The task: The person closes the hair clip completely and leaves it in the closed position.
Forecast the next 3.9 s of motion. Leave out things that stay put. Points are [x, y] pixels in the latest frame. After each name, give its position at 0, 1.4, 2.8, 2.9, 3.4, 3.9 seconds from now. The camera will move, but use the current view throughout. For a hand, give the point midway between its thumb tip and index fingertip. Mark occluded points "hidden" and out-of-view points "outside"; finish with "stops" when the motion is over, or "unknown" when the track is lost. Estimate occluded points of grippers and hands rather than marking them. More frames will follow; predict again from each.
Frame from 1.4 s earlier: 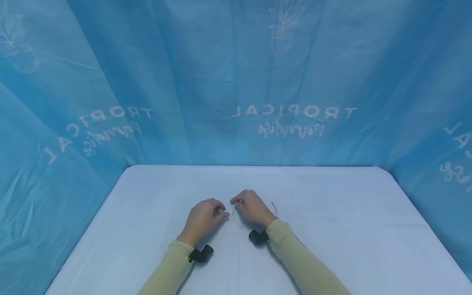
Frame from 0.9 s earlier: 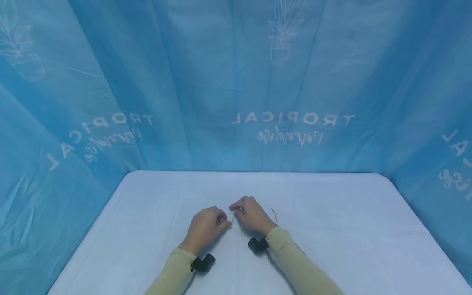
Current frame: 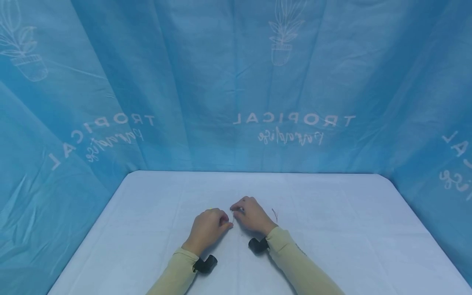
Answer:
left hand: [231, 224] [225, 218] [219, 214] stops

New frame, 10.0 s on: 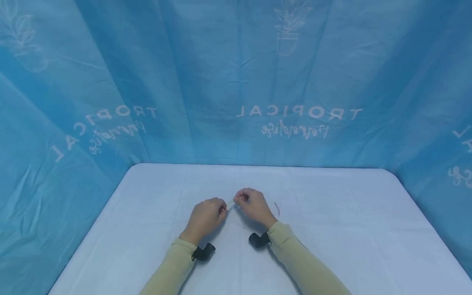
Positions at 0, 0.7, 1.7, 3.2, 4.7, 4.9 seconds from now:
left hand: [227, 210] [227, 213] [223, 212] [220, 215] [236, 211] [241, 212]
right hand: [236, 199] [234, 198] [227, 200] [228, 200] [254, 194] [255, 194]

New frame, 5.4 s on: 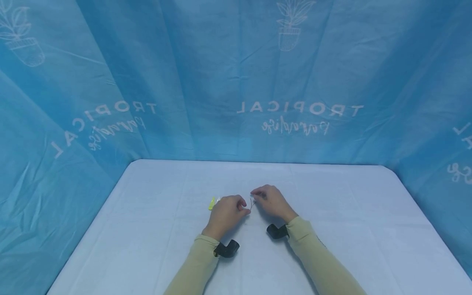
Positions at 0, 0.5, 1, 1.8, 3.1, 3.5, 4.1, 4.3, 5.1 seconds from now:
left hand: [248, 210] [250, 212] [249, 211] [249, 211] [246, 205] [245, 203] [242, 200] [241, 200] [239, 198]

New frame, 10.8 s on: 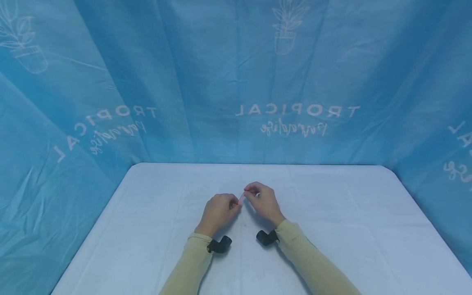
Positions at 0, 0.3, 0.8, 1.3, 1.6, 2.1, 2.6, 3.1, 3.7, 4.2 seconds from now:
pink snap hair clip: [241, 198] [239, 200] [237, 200] [233, 201] [230, 203] [228, 204] [228, 205] [228, 205] [228, 202] hidden
left hand: [240, 205] [238, 206] [237, 207] [232, 206] [229, 209] [227, 211] [226, 212] [226, 212] [227, 206] [236, 202]
right hand: [246, 192] [243, 192] [239, 194] [235, 195] [233, 197] [232, 199] [232, 200] [233, 199] [241, 191] [255, 186]

